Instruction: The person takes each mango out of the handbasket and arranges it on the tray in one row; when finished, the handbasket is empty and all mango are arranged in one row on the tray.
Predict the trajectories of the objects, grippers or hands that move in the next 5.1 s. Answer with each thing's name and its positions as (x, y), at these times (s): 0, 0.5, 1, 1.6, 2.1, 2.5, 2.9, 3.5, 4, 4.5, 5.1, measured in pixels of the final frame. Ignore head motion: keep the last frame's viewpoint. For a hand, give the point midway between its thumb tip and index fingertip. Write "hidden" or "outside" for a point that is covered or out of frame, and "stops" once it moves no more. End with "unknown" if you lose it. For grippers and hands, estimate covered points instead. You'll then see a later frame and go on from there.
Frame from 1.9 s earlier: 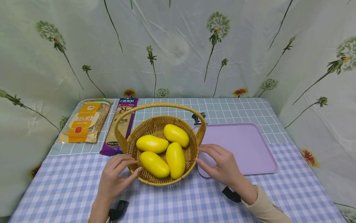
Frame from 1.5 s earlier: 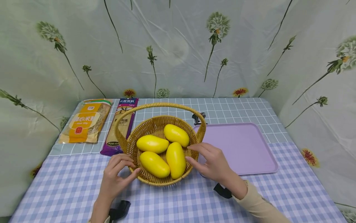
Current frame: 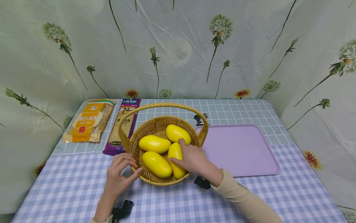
yellow mango: (176, 160) (176, 160) (176, 158) (176, 155) (178, 152) (183, 153) (191, 153) (214, 149) (219, 145) (218, 144) (215, 147)
right hand: (173, 151) (171, 151) (171, 150) (172, 147) (174, 146) (182, 149) (193, 152) (217, 148) (222, 140) (219, 138) (215, 139)

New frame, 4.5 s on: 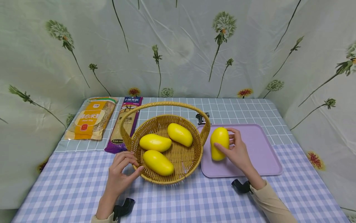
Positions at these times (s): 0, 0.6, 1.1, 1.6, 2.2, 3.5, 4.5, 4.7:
right hand: (221, 137) (217, 139) (216, 139) (215, 139) (215, 139) (215, 142) (180, 146) (172, 146)

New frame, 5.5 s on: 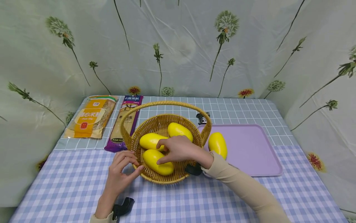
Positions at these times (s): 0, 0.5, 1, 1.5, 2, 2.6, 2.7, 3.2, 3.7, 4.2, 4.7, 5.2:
yellow mango: (159, 162) (158, 162) (157, 163) (157, 163) (160, 164) (161, 163) (162, 163) (166, 157) (172, 152) (183, 150) (201, 150) (225, 148)
right hand: (156, 158) (152, 158) (150, 162) (151, 162) (154, 163) (156, 163) (156, 163) (159, 154) (165, 147) (180, 145) (201, 146) (226, 141)

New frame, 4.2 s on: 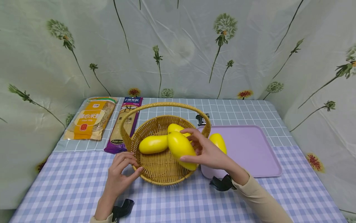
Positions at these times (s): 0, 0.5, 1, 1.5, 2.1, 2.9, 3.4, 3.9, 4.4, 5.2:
yellow mango: (182, 151) (201, 151) (224, 149) (240, 143) (241, 143) (237, 147) (236, 147) (236, 146) stops
right hand: (179, 146) (201, 147) (226, 142) (242, 136) (242, 136) (236, 139) stops

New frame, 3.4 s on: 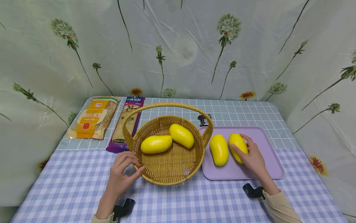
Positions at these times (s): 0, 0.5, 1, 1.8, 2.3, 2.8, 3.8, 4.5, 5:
right hand: (237, 141) (238, 140) (237, 140) (237, 140) (238, 141) (223, 144) (175, 147) (155, 142) (151, 140)

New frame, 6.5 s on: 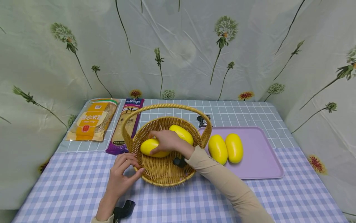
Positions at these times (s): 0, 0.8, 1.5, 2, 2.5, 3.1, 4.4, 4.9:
yellow mango: (156, 148) (159, 151) (160, 147) (162, 146) (167, 151) (178, 154) (232, 146) (249, 141)
right hand: (147, 147) (148, 148) (151, 144) (153, 142) (160, 147) (174, 151) (233, 140) (251, 134)

